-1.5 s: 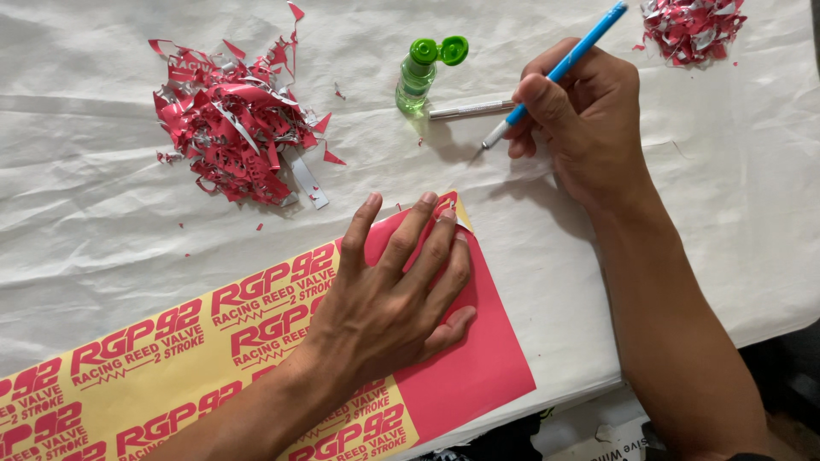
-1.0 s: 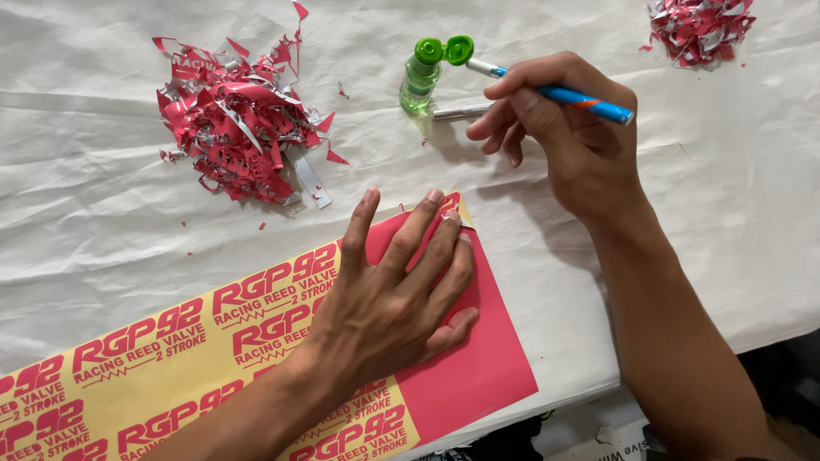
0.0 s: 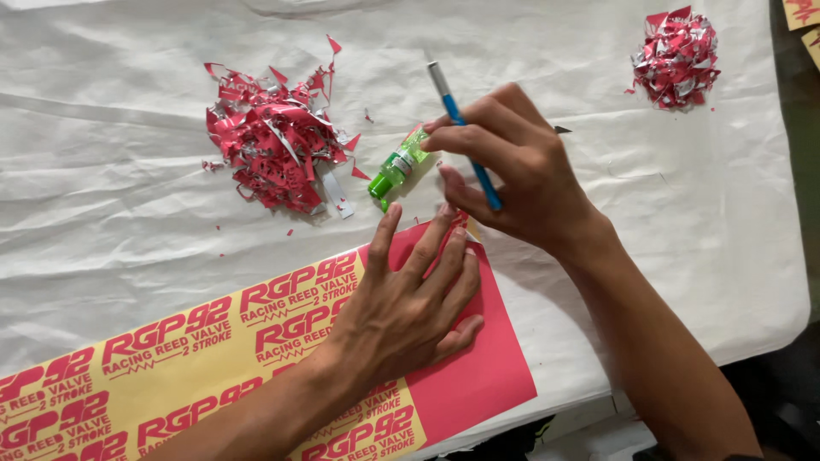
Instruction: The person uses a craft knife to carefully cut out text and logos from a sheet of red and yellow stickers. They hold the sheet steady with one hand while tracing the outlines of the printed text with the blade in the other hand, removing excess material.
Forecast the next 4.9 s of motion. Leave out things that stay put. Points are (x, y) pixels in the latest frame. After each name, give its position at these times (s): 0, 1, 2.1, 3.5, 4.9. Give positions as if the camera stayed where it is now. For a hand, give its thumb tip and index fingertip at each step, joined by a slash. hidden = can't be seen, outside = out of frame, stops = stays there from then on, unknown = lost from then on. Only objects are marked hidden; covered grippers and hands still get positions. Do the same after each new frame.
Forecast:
blue craft knife: (463, 131) (572, 45) (568, 223) (555, 236) (555, 237)
small green flip-top bottle: (404, 160) (525, 55) (521, 61) stops
right hand: (437, 158)/(428, 146) (513, 68)/(537, 36) (604, 214)/(552, 199) (501, 240)/(512, 236) (509, 242)/(514, 238)

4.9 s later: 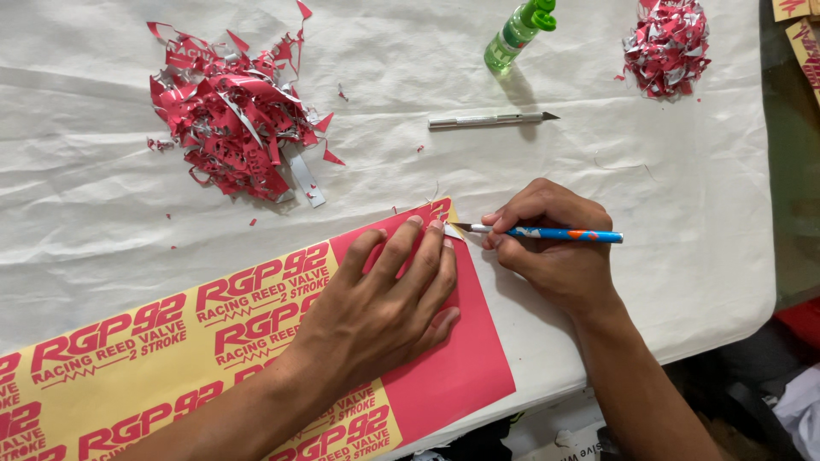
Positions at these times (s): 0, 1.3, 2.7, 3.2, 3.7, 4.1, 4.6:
blue craft knife: (541, 233) (542, 236) (556, 240) (550, 243) (554, 237) (560, 234) (554, 232)
right hand: (492, 236)/(498, 233) (484, 238)/(500, 237) (503, 248)/(516, 245) (500, 246)/(507, 248) (504, 237)/(514, 240) (508, 235)/(520, 238) (511, 228)/(515, 232)

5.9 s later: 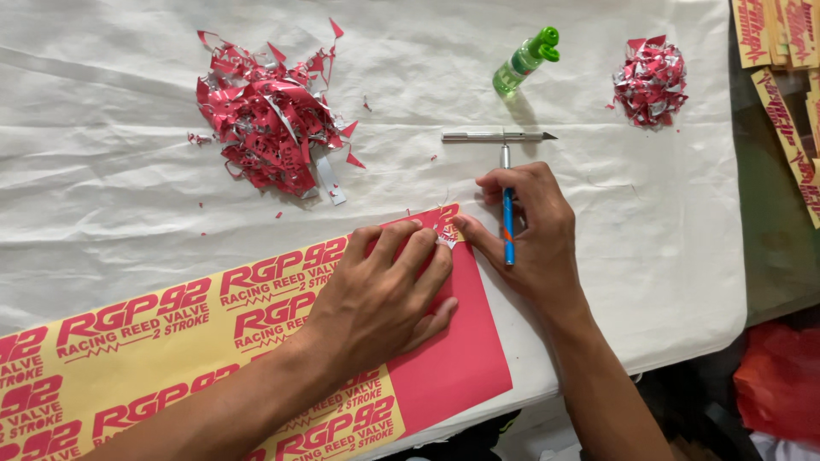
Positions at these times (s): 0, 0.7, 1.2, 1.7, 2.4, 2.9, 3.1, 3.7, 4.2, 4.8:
blue craft knife: (507, 202) (517, 201) (565, 203) (555, 201) (538, 206) (537, 204) (536, 203) (536, 206) (539, 199) (475, 220)
right hand: (456, 214)/(482, 185) (472, 205)/(489, 181) (583, 176)/(544, 198) (507, 209)/(519, 202) (485, 211)/(498, 207) (486, 207)/(498, 204) (483, 210)/(497, 204) (485, 212)/(498, 209) (490, 202)/(500, 204) (446, 215)/(444, 209)

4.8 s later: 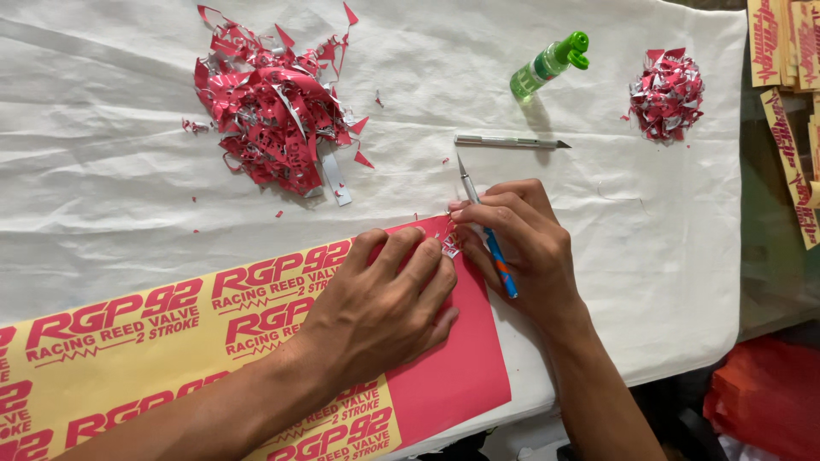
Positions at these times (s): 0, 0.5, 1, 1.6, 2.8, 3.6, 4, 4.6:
blue craft knife: (488, 230) (487, 229) (486, 230) (500, 221) (768, 160) (707, 152) (751, 173) (556, 228)
right hand: (458, 222)/(458, 217) (459, 216)/(463, 220) (478, 212)/(466, 223) (482, 206)/(480, 209) (737, 133)/(764, 129) (669, 131)/(694, 129) (756, 138)/(721, 119) (517, 237)/(531, 225)

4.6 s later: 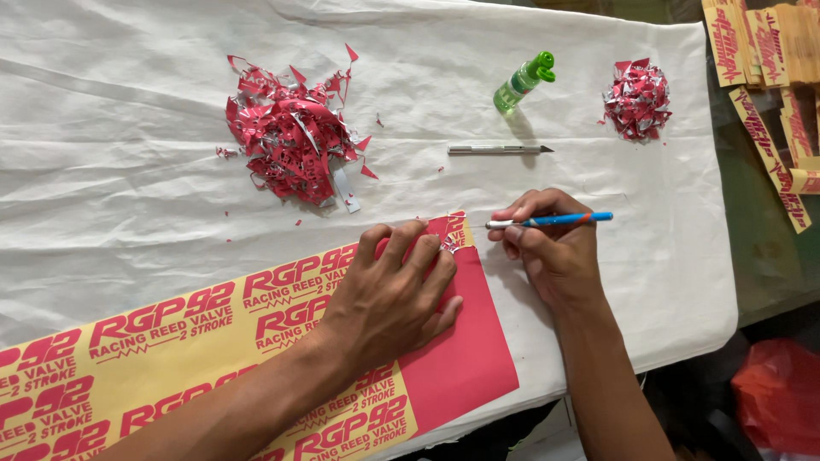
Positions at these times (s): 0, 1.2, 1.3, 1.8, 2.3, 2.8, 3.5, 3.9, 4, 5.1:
right hand: (509, 232)/(521, 221) (489, 233)/(499, 232) (490, 233)/(498, 231) (493, 234)/(502, 232) (493, 236)/(502, 234) (485, 233)/(497, 231) (489, 231)/(498, 229) (499, 238)/(498, 233) stops

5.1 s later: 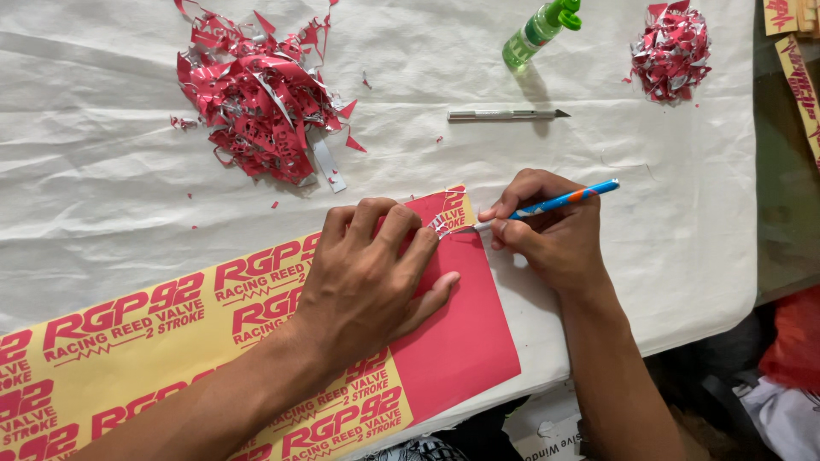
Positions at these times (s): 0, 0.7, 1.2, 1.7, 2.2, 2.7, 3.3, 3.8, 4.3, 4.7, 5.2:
right hand: (500, 221)/(503, 217) (486, 211)/(499, 208) (484, 211)/(498, 208) (482, 213)/(491, 208) (487, 212)/(497, 210) (483, 217)/(492, 213) (491, 215)/(499, 214) (497, 220)/(495, 212) (497, 217)/(500, 214) (489, 215)/(495, 212) (498, 220)/(495, 212)

